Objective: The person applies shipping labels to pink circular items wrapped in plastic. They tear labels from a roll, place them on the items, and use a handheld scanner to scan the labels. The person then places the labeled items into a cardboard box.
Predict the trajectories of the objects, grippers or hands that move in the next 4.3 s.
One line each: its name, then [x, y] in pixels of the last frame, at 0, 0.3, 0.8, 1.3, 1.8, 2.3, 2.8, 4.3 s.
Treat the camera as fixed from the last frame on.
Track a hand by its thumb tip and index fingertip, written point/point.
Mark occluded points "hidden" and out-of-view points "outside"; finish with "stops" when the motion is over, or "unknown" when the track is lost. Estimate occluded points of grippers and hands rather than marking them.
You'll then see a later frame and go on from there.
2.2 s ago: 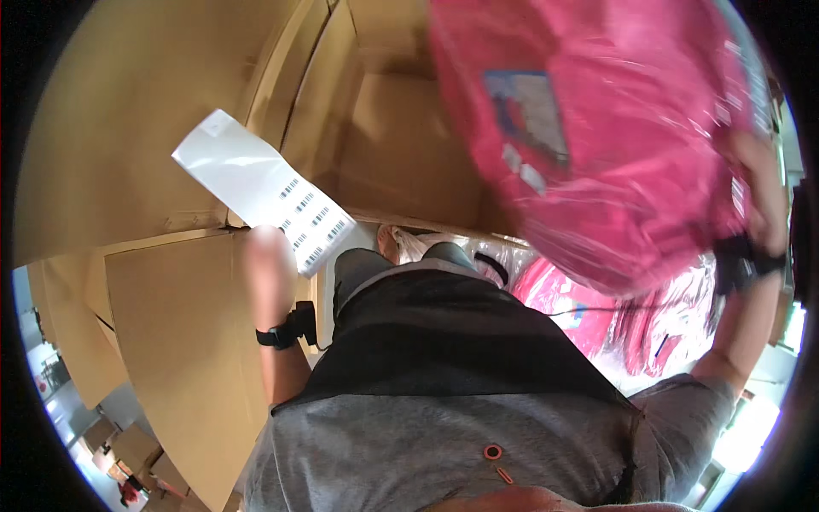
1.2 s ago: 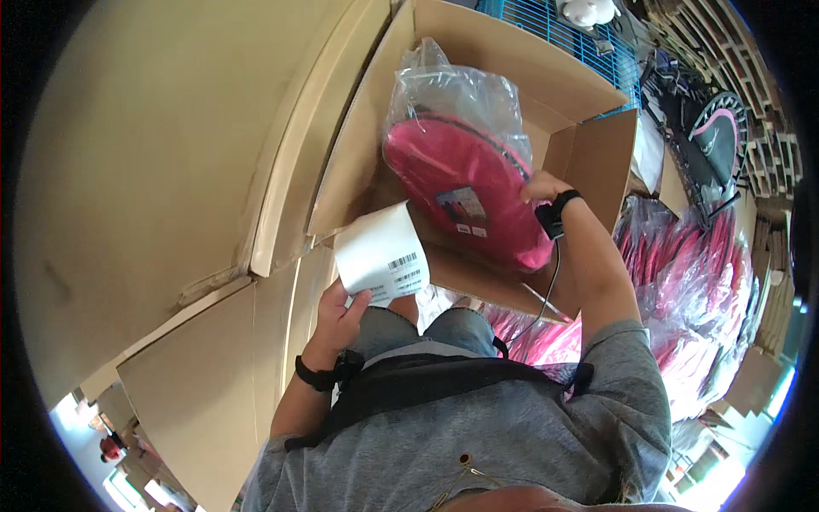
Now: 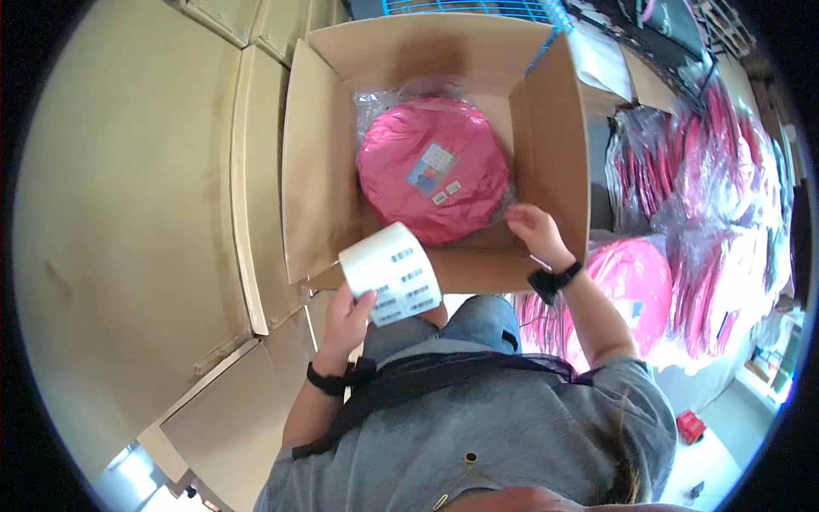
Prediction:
white barcode label sheets: [390, 273] [442, 259] [578, 341] [619, 336] [638, 331] [634, 311] [631, 306] [619, 308]
small barcode sticker: [402, 256] [462, 231] [610, 335] [643, 327] [660, 320] [649, 316] [640, 322] [636, 320]
left hand: [372, 290]/[374, 274] [417, 256]/[428, 241] [571, 333]/[582, 317] [623, 338]/[631, 317] [640, 327]/[648, 310] [638, 318]/[646, 296] [631, 318]/[647, 288] [626, 312]/[632, 250]
right hand: [511, 224]/[510, 210] [543, 383]/[546, 375] [605, 350]/[602, 325] [632, 344]/[642, 322] [653, 334]/[662, 331] [643, 326]/[648, 319] [636, 322]/[637, 317] [631, 319]/[632, 313]

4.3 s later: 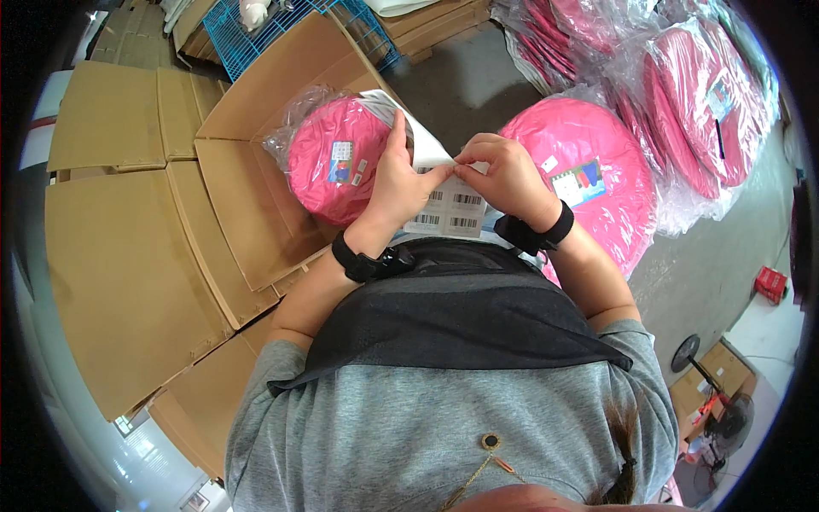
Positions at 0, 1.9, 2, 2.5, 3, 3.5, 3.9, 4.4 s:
pink round item in plastic: [580, 182] [580, 182] [580, 182] [580, 182] [580, 182] [580, 182] [570, 190] [570, 199]
small barcode sticker: [476, 166] [574, 156] [574, 157] [562, 153] [560, 154] [557, 153] [555, 156] [551, 158]
left hand: [451, 166]/[409, 109] [429, 191]/[401, 152] [429, 190]/[401, 151] [430, 188]/[401, 155] [429, 191]/[401, 157] [430, 190]/[405, 155] [431, 188]/[407, 150] [427, 185]/[407, 143]
right hand: [460, 169]/[465, 163] [576, 158]/[578, 157] [574, 157]/[576, 156] [563, 160]/[564, 156] [562, 173]/[557, 158] [557, 166]/[563, 147] [532, 266]/[533, 264] [544, 260]/[537, 256]

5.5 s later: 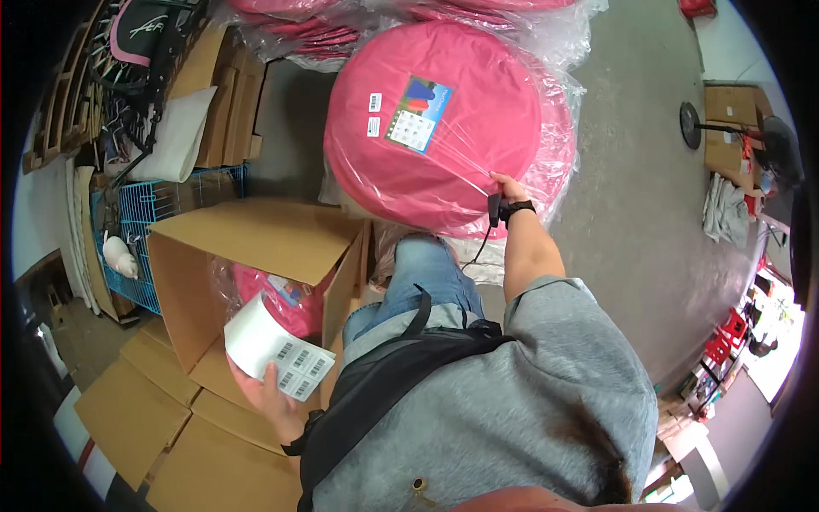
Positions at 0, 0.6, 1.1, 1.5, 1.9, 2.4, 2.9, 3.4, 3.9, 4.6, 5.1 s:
white barcode label sheets: [276, 348] [282, 364] [299, 358] [290, 362] [316, 362] [301, 351] [242, 274] [295, 173] [300, 130] [308, 142] [310, 139]
pink round item in plastic: [433, 127] [367, 91] [266, 82] [180, 224] [250, 221] [292, 207] [287, 216] stops
small barcode sticker: [375, 102] [316, 105] [182, 177] [169, 286] [232, 242] [268, 220] [268, 226] [268, 234] stops
small barcode sticker: [284, 349] [292, 361] [304, 346] [300, 347] [328, 352] [318, 346] [258, 266] [298, 149] [308, 101] [314, 124] [314, 120]
small barcode sticker: hidden hidden hidden hidden hidden hidden [270, 274] [316, 170] [324, 124] [331, 144] [329, 142]
left hand: [273, 365]/[235, 345] [285, 377]/[254, 381] [303, 363]/[284, 378] [303, 368]/[285, 386] [328, 369]/[309, 386] [314, 362]/[292, 371] [247, 284]/[212, 284] [275, 181]/[247, 165] [309, 168]/[291, 144] [290, 145]/[237, 153] [297, 168]/[229, 168]
right hand: [491, 172]/[487, 176] [439, 58]/[429, 50] outside [182, 105]/[167, 100] [266, 174]/[266, 176] [328, 171]/[333, 171] [344, 143]/[338, 142] [291, 126]/[282, 135] [309, 77]/[294, 86] [311, 103]/[295, 110] [311, 100]/[299, 107]

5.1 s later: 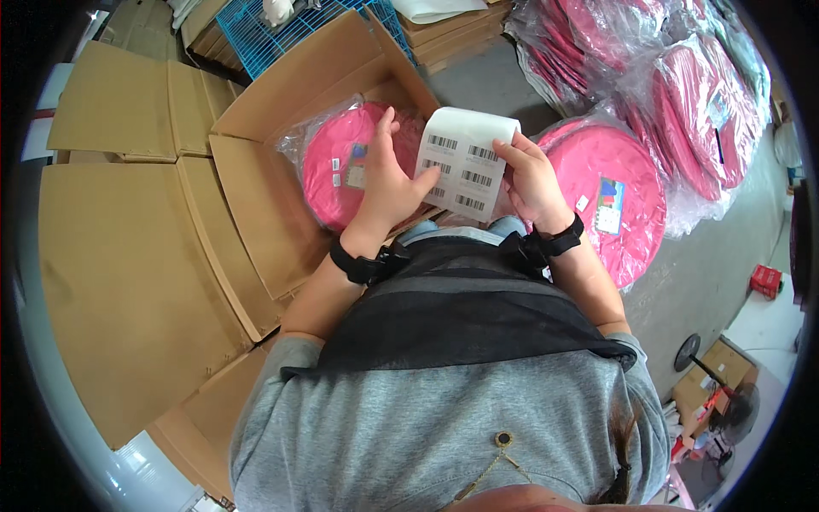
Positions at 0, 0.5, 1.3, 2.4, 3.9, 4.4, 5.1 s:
white barcode label sheets: [466, 161] [461, 158] [457, 172] [477, 186] [519, 215] [514, 216] [509, 219]
small barcode sticker: [482, 154] [483, 148] [482, 156] [490, 162] [582, 192] stops
small barcode sticker: [476, 179] [475, 171] [479, 180] [499, 203] [530, 235] [522, 239] [513, 240]
left hand: [435, 168]/[390, 110] [423, 184]/[378, 120] [436, 174]/[440, 166] [462, 192]/[462, 185] [503, 232]/[502, 229] [493, 234]/[494, 230] [488, 234]/[488, 231]
right hand: [496, 139]/[481, 130] [495, 135]/[482, 125] [503, 131]/[508, 115] [504, 160]/[500, 159] [586, 202]/[584, 198] [568, 199]/[583, 183] [581, 239]/[596, 239]

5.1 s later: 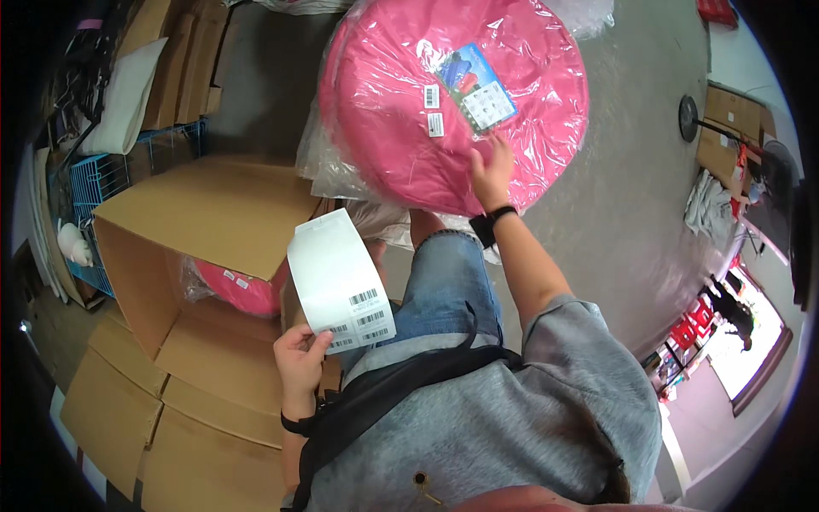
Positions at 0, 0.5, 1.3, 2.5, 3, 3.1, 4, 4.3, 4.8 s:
white barcode label sheets: [339, 280] [328, 296] [300, 324] [303, 320] [320, 312] [317, 306] [244, 204] [256, 186] [256, 204]
pink round item in plastic: [461, 97] [464, 91] [537, 74] [210, 145] [227, 179] [232, 174] [267, 150] stops
small barcode sticker: [431, 96] [434, 87] [503, 58] [213, 174] [236, 199] [238, 195] hidden hidden hidden
small barcode sticker: [363, 298] [349, 304] [308, 314] [287, 315] [310, 302] [308, 294] [243, 188] [247, 165] [251, 185]
left hand: [328, 334]/[326, 327] [313, 342]/[310, 334] [293, 361]/[287, 354] [314, 339]/[311, 338] [335, 327]/[331, 327] [332, 321]/[327, 321] [249, 232]/[249, 229] [255, 211]/[247, 199] [257, 211]/[243, 195]
right hand: [472, 153]/[493, 134] [483, 176]/[471, 174] [587, 136]/[582, 128] [171, 65]/[162, 64] [208, 144]/[206, 144] [231, 133]/[229, 133] [247, 162]/[259, 182] [250, 150]/[241, 157] [252, 172]/[245, 166]

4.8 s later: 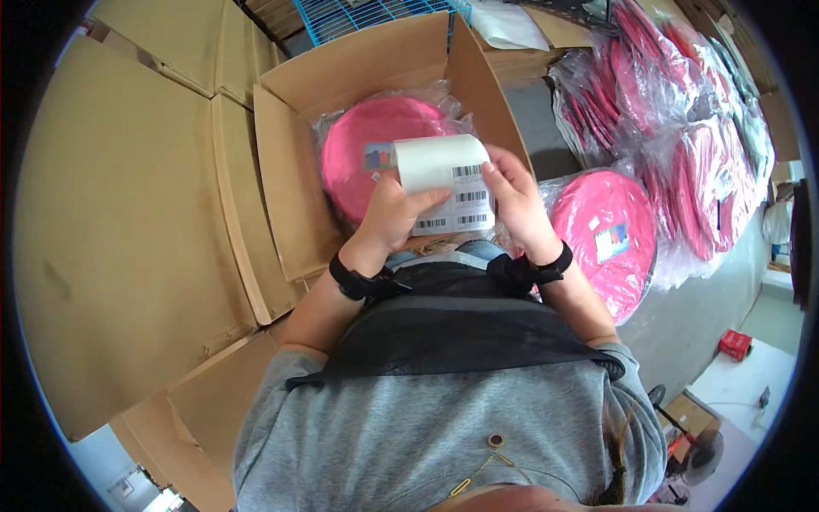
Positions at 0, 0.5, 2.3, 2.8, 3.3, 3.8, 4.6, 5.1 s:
white barcode label sheets: [445, 184] [416, 181] [439, 198] [525, 199] [568, 211] [575, 208] [569, 208] [588, 228]
small barcode sticker: [466, 172] [436, 170] [468, 187] [595, 196] [616, 217] [598, 212] stops
left hand: [447, 191]/[449, 166] [426, 190]/[422, 165] [447, 201]/[441, 178] [522, 203]/[520, 185] [568, 224]/[564, 213] [575, 231]/[568, 219] [571, 231]/[565, 220] [581, 249]/[577, 226]
right hand: [483, 168]/[474, 156] [444, 193]/[442, 178] [470, 195]/[471, 192] [608, 197]/[604, 198] [614, 221]/[614, 222] [596, 220]/[596, 217] [595, 231]/[599, 215] [585, 229]/[580, 230]

